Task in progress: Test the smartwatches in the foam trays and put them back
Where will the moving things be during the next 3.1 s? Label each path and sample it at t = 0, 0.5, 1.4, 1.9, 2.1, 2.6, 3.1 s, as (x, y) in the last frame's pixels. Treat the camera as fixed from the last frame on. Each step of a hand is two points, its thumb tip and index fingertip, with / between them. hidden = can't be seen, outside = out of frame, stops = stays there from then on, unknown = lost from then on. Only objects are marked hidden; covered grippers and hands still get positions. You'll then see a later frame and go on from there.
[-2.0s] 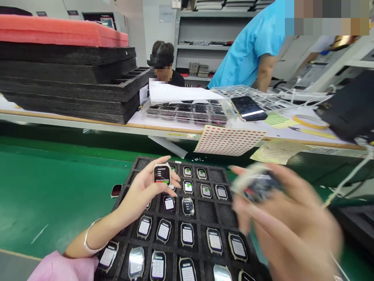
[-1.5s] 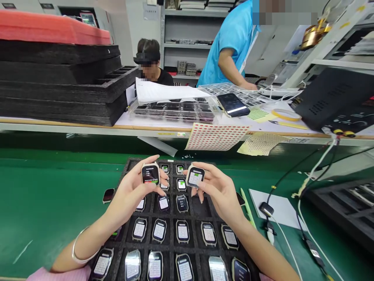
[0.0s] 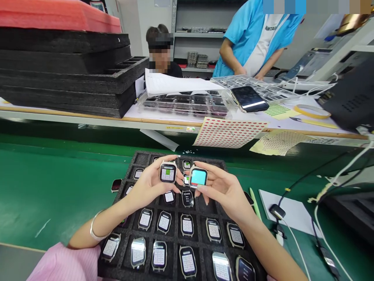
silver smartwatch: (168, 173) (167, 170) (142, 159) stops
silver smartwatch: (198, 178) (201, 176) (215, 168) stops
silver smartwatch: (138, 173) (138, 173) (138, 173) (138, 174) (138, 170) (168, 167) (169, 170)
silver smartwatch: hidden hidden (220, 183) (222, 176) (225, 168) (205, 165) (203, 170)
left hand: (179, 182)/(179, 156) (179, 183)/(173, 149) (137, 178)/(143, 173) (140, 177)/(143, 170) (142, 174)/(143, 166) (169, 173)/(175, 160) (173, 174)/(174, 160)
right hand: (199, 185)/(194, 162) (200, 185)/(197, 160) (219, 185)/(217, 178) (221, 180)/(220, 172) (225, 171)/(221, 157) (198, 170)/(203, 152) (202, 166)/(199, 158)

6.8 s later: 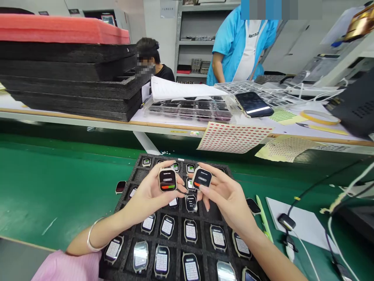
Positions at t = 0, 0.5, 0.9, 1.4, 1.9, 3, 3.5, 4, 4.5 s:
black foam tray of watches: (180, 216) (180, 216) (180, 216) (180, 216) (180, 216) (180, 216) (182, 202) (183, 194) (183, 194)
silver smartwatch: (167, 180) (173, 185) (170, 183) (169, 184) (170, 179) (142, 176) (147, 165) stops
silver smartwatch: (202, 179) (208, 186) (201, 185) (202, 189) (195, 188) (225, 190) (221, 174) stops
purple smartwatch: (173, 201) (173, 201) (173, 201) (173, 201) (173, 201) (173, 201) (173, 201) (173, 201) (174, 181)
silver smartwatch: (191, 203) (191, 203) (191, 203) (191, 203) (191, 203) (191, 203) (191, 203) (191, 203) (190, 183)
left hand: (179, 190)/(176, 162) (179, 190)/(182, 166) (178, 187)/(180, 162) (181, 189)/(180, 163) (181, 186)/(179, 160) (142, 185)/(140, 169) (138, 183)/(137, 169) (142, 182)/(149, 174) (174, 186)/(175, 177)
right hand: (201, 185)/(199, 163) (204, 180)/(201, 170) (199, 191)/(196, 167) (204, 181)/(196, 172) (196, 196)/(192, 170) (226, 198)/(226, 185) (229, 188)/(228, 181) (194, 187)/(186, 177) (196, 188)/(190, 178)

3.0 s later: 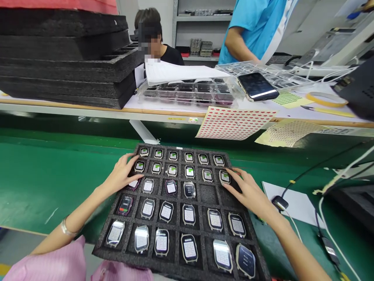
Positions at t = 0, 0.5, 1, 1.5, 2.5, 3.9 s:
black foam tray of watches: (179, 201) (182, 189) (184, 181) stops
silver smartwatch: (140, 165) (144, 154) stops
silver smartwatch: (225, 176) (223, 162) stops
purple smartwatch: (171, 187) (171, 187) (171, 187) (171, 169) (161, 156) (174, 168)
silver smartwatch: (189, 189) (189, 189) (189, 189) (188, 170) (186, 159) (204, 167)
left hand: (141, 174)/(139, 158) (137, 172)/(136, 159) (141, 171)/(148, 163) (173, 174)/(174, 165) (173, 169)/(176, 153) (181, 172)/(185, 159)
right hand: (225, 183)/(225, 171) (228, 174)/(228, 167) (194, 174)/(186, 164) (195, 175)/(189, 165) (193, 166)/(192, 153) (202, 168)/(198, 160)

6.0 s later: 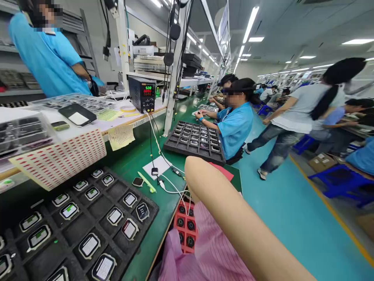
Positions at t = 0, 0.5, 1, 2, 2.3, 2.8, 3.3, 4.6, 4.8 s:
purple smartwatch: hidden hidden hidden outside outside outside outside (43, 245) (43, 245)
silver smartwatch: hidden hidden (48, 204) (45, 218) (49, 217) (39, 223) (65, 212) (77, 212) (78, 212)

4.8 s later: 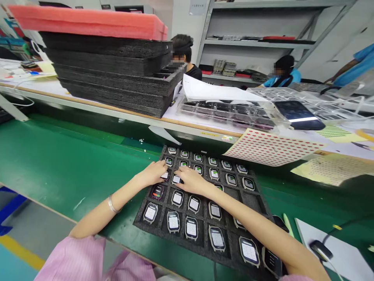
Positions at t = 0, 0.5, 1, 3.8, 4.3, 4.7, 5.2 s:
purple smartwatch: (165, 175) (174, 161) (199, 177) hidden hidden hidden (213, 189)
silver smartwatch: (176, 179) (195, 173) (225, 186) hidden hidden (271, 198) (251, 198)
left hand: (162, 179)/(168, 173) (174, 172)/(177, 158) (198, 189)/(205, 169) unknown
right hand: (178, 183)/(174, 178) (191, 180)/(188, 168) (218, 195)/(217, 175) unknown

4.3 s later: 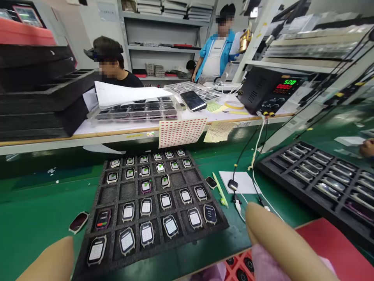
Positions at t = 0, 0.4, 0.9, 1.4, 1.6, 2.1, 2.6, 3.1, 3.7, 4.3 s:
purple smartwatch: hidden hidden (133, 185) (129, 182) (129, 182) (128, 185) (119, 190) (105, 187) (102, 190) hidden
silver smartwatch: hidden (166, 170) (161, 176) (155, 177) (156, 177) (156, 180) (150, 185) (121, 184) (123, 187) (123, 187)
purple smartwatch: (103, 219) (103, 219) (103, 219) (103, 219) (103, 219) (103, 219) (103, 219) (103, 219) (101, 214) (105, 202)
silver smartwatch: (128, 212) (128, 212) (128, 212) (128, 212) (128, 212) (128, 212) (128, 212) (128, 212) (125, 207) (131, 199)

